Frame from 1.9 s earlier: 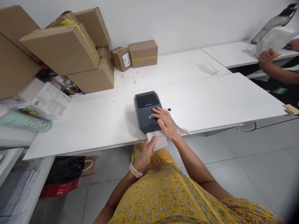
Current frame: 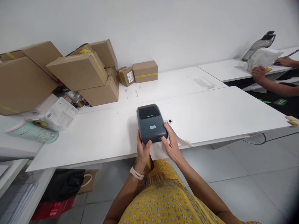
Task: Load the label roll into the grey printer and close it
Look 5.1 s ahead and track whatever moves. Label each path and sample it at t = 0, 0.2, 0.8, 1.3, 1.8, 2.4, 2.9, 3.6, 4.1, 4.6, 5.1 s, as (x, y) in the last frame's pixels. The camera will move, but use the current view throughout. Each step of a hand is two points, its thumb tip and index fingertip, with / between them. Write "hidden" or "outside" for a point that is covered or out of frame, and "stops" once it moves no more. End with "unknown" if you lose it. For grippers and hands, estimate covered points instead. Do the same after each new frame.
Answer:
grey label printer: (151, 123) (151, 124) (148, 119) (149, 115) (149, 116) (149, 117) (149, 116) (150, 115) stops
wide white label roll: hidden hidden (149, 121) (149, 121) (150, 121) (172, 101) (164, 108) stops
narrow white label roll: (170, 123) (170, 123) (170, 123) (170, 123) (170, 123) (170, 123) (171, 122) (173, 121) (151, 123) (153, 123) (149, 124)
left hand: (149, 140)/(139, 130) (149, 139)/(139, 129) (140, 119)/(135, 113) (145, 126)/(138, 117) unknown
right hand: (162, 137)/(164, 124) (161, 137)/(163, 124) (149, 87)/(152, 75) (145, 100)/(143, 96) (148, 127)/(142, 118) (170, 102)/(173, 92) (162, 111)/(163, 101) (171, 119)/(168, 117) (151, 125)/(146, 121) (148, 125)/(147, 124) (155, 147)/(147, 141)

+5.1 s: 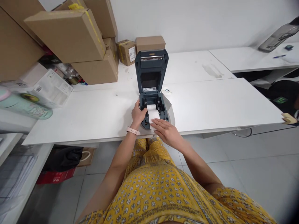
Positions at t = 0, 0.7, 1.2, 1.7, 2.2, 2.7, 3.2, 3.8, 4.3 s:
grey label printer: (152, 98) (152, 98) (153, 106) (153, 107) (153, 107) (153, 108) (153, 108) (155, 105) (152, 99)
left hand: (145, 108)/(140, 100) (155, 125)/(137, 112) (159, 126)/(135, 116) (150, 122)/(137, 115) (148, 123)/(141, 118) (161, 127)/(162, 134) (147, 130)/(150, 139) (140, 119)/(139, 110) (149, 102)/(140, 93)
right hand: (155, 131)/(148, 125) (173, 44)/(169, 35) (165, 116)/(159, 106) (165, 122)/(156, 115) (166, 122)/(157, 116) (166, 121)/(156, 116) (155, 115)/(154, 115) (167, 121)/(169, 107) (158, 70)/(163, 51)

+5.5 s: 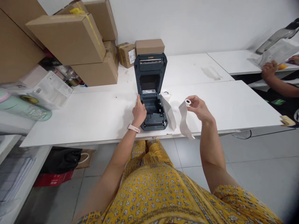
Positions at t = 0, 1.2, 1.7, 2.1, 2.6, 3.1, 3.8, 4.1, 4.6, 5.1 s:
grey label printer: (151, 100) (152, 99) (151, 93) (151, 92) (152, 96) (151, 97) (151, 99) (151, 100) (152, 109) (152, 110)
wide white label roll: (166, 96) (178, 84) (150, 102) (150, 102) (152, 108) stops
narrow white label roll: (187, 103) (174, 109) stops
right hand: (183, 108)/(186, 101) (177, 83)/(173, 83) (150, 111)/(143, 100) (150, 111)/(144, 101) (145, 115)/(144, 106) (149, 133)/(145, 118) (166, 50)/(162, 46) (169, 73)/(157, 71) (164, 120)/(159, 115) (161, 118)/(164, 109)

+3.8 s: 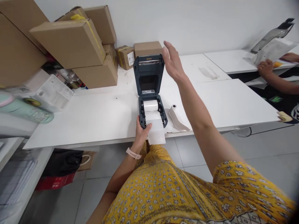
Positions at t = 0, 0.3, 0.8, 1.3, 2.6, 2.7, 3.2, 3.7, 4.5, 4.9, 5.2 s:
grey label printer: (151, 98) (151, 99) (152, 108) (152, 109) (152, 109) (151, 109) (151, 107) (152, 108) (154, 102) (150, 97) (151, 92)
right hand: (164, 51)/(160, 47) (167, 73)/(156, 71) (164, 118)/(159, 114) (161, 117)/(163, 108) (156, 115)/(150, 112) (157, 115)/(150, 113) (149, 119)/(150, 117) (161, 117)/(157, 111) (170, 99)/(167, 84) (155, 61)/(162, 46) (148, 100)/(144, 95)

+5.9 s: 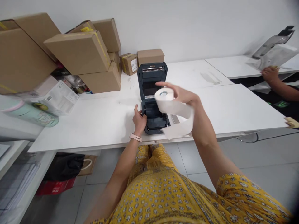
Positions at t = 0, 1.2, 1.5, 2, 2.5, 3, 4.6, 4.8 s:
grey label printer: (152, 105) (153, 103) (154, 104) (153, 101) (153, 103) (153, 104) (155, 114) (155, 115)
narrow white label roll: hidden (176, 112) (181, 105) (152, 112) (153, 118) (153, 117) hidden hidden
right hand: (166, 108)/(155, 86) (174, 117)/(173, 110) (178, 104)/(175, 98) (152, 114)/(147, 108) (150, 117)/(148, 117) (153, 131)/(150, 125) (164, 126)/(156, 116) (164, 130)/(156, 122)

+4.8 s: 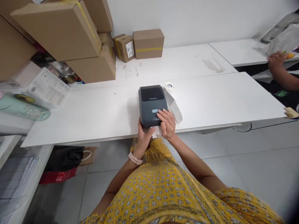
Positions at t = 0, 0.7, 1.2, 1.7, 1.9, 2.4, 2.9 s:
left hand: (152, 124)/(141, 115) (148, 121)/(140, 113) (158, 125)/(158, 133) (157, 128)/(158, 138) (142, 130)/(147, 139) (140, 125)/(137, 116) (136, 113)/(137, 100)
right hand: (162, 122)/(154, 114) (162, 123)/(154, 117) (164, 122)/(156, 115) (163, 119)/(155, 114) (157, 117)/(154, 112) (153, 117)/(153, 113) (170, 104)/(169, 88)

